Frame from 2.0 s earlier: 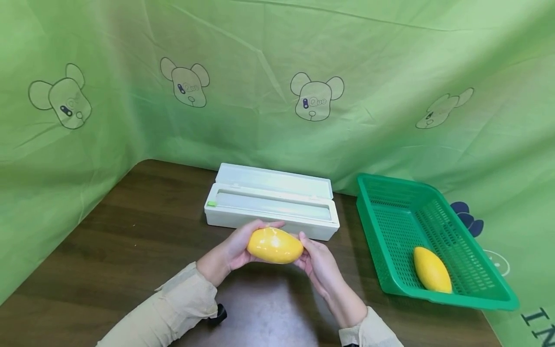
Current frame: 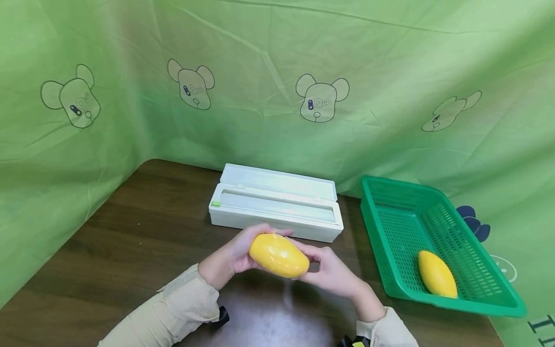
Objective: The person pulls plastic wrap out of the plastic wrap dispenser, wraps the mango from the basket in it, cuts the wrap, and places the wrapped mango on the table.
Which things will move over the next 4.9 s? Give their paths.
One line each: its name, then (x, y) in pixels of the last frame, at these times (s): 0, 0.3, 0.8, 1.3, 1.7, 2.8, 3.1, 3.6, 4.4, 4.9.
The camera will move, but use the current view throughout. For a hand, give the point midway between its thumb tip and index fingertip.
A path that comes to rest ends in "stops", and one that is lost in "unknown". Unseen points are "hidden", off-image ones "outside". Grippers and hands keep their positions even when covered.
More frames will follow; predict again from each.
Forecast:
right hand: (294, 261) (295, 259) (297, 255) (303, 246) (299, 254) (297, 264) (300, 259) (301, 256) (310, 222) (307, 224)

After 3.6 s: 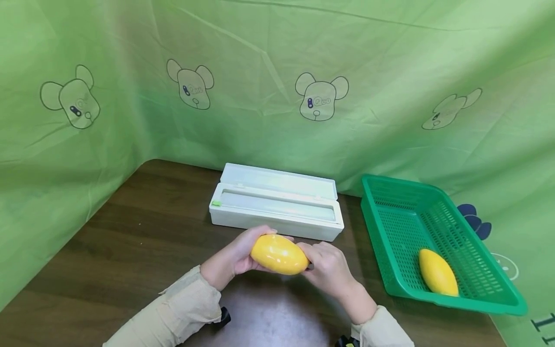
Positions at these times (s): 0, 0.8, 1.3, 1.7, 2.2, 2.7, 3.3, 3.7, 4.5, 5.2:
yellow mango: (279, 254) (285, 248) (287, 249) (289, 245) (289, 254) (284, 246) (271, 250) (215, 243) (179, 227) (179, 227)
left hand: (290, 239) (288, 231) (286, 226) (283, 231) (285, 243) (278, 237) (260, 241) (204, 237) (163, 223) (161, 218)
right hand: (301, 255) (310, 221) (307, 223) (314, 221) (311, 223) (315, 236) (307, 237) (329, 220) (339, 217) (338, 221)

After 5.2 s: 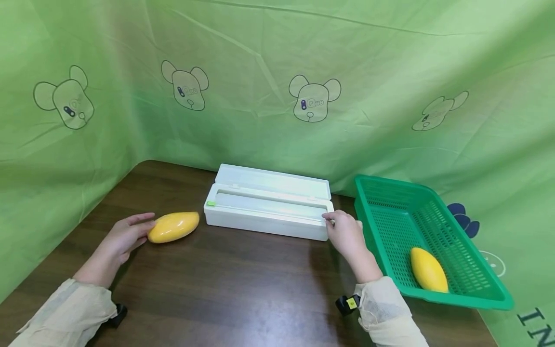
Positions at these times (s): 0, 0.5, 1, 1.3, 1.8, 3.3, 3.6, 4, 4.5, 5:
clear plastic wrap sheet: hidden hidden (270, 210) (271, 210) (271, 206) (274, 194) (275, 193) (276, 193) (275, 196) (270, 218)
left hand: (155, 219) (192, 194) (225, 201) (222, 205) (222, 199) (215, 174) (212, 172) (207, 169) (201, 171) (192, 221)
right hand: (332, 220) (330, 219) (329, 222) (330, 221) (331, 218) (349, 194) (353, 192) (359, 190) (366, 192) (365, 227)

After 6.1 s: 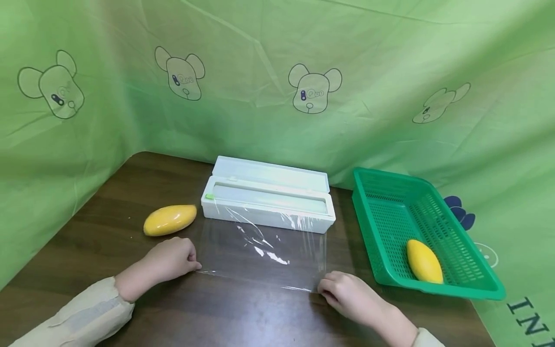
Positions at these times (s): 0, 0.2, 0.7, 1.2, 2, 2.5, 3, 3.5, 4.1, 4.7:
yellow mango: (424, 262) (424, 262) (424, 262) (424, 262) (424, 262) (423, 261) (423, 260) (423, 260) (415, 235) (331, 232)
right hand: (330, 297) (327, 296) (326, 297) (334, 300) (430, 251) (436, 253) unknown

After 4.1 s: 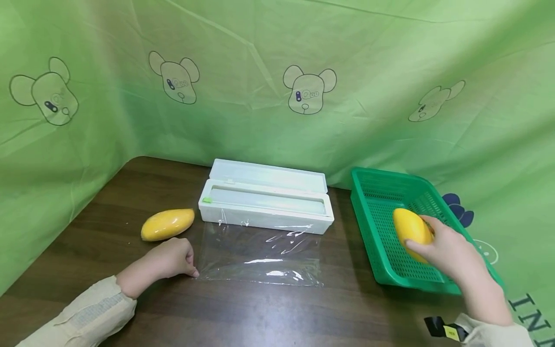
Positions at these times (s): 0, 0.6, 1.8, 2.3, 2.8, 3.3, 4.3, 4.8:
yellow mango: (414, 234) (329, 233) (254, 250) (255, 250) (255, 249) (256, 250) stops
clear plastic wrap sheet: (260, 252) (260, 252) (260, 251) (260, 251) (261, 251) (268, 249) (273, 250) (269, 244)
left hand: (195, 277) (195, 277) (198, 272) (201, 269) (209, 277) (236, 243) (250, 249) (250, 249)
right hand: (422, 229) (336, 232) (263, 252) (262, 251) (262, 251) (262, 251) (327, 287) (313, 255)

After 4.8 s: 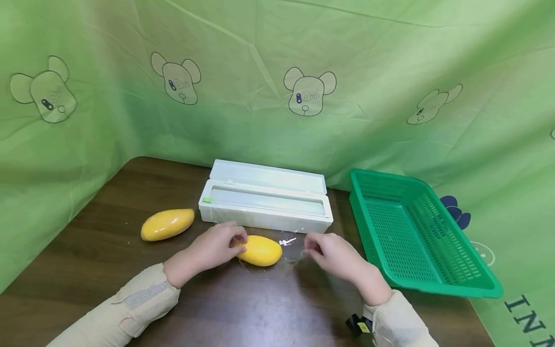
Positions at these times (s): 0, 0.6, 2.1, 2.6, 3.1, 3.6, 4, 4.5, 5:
yellow mango: (259, 251) (257, 247) (257, 244) (258, 242) (261, 235) (262, 229) (265, 225) stops
clear plastic wrap sheet: (269, 244) (259, 240) (260, 239) (259, 236) (261, 230) (262, 226) (265, 223) stops
left hand: (250, 249) (252, 243) (256, 244) (256, 239) (259, 230) (259, 220) (258, 211) (269, 232) (265, 221)
right hand: (312, 255) (278, 244) (268, 249) (270, 245) (274, 238) (275, 232) (278, 226) (278, 222) (279, 221)

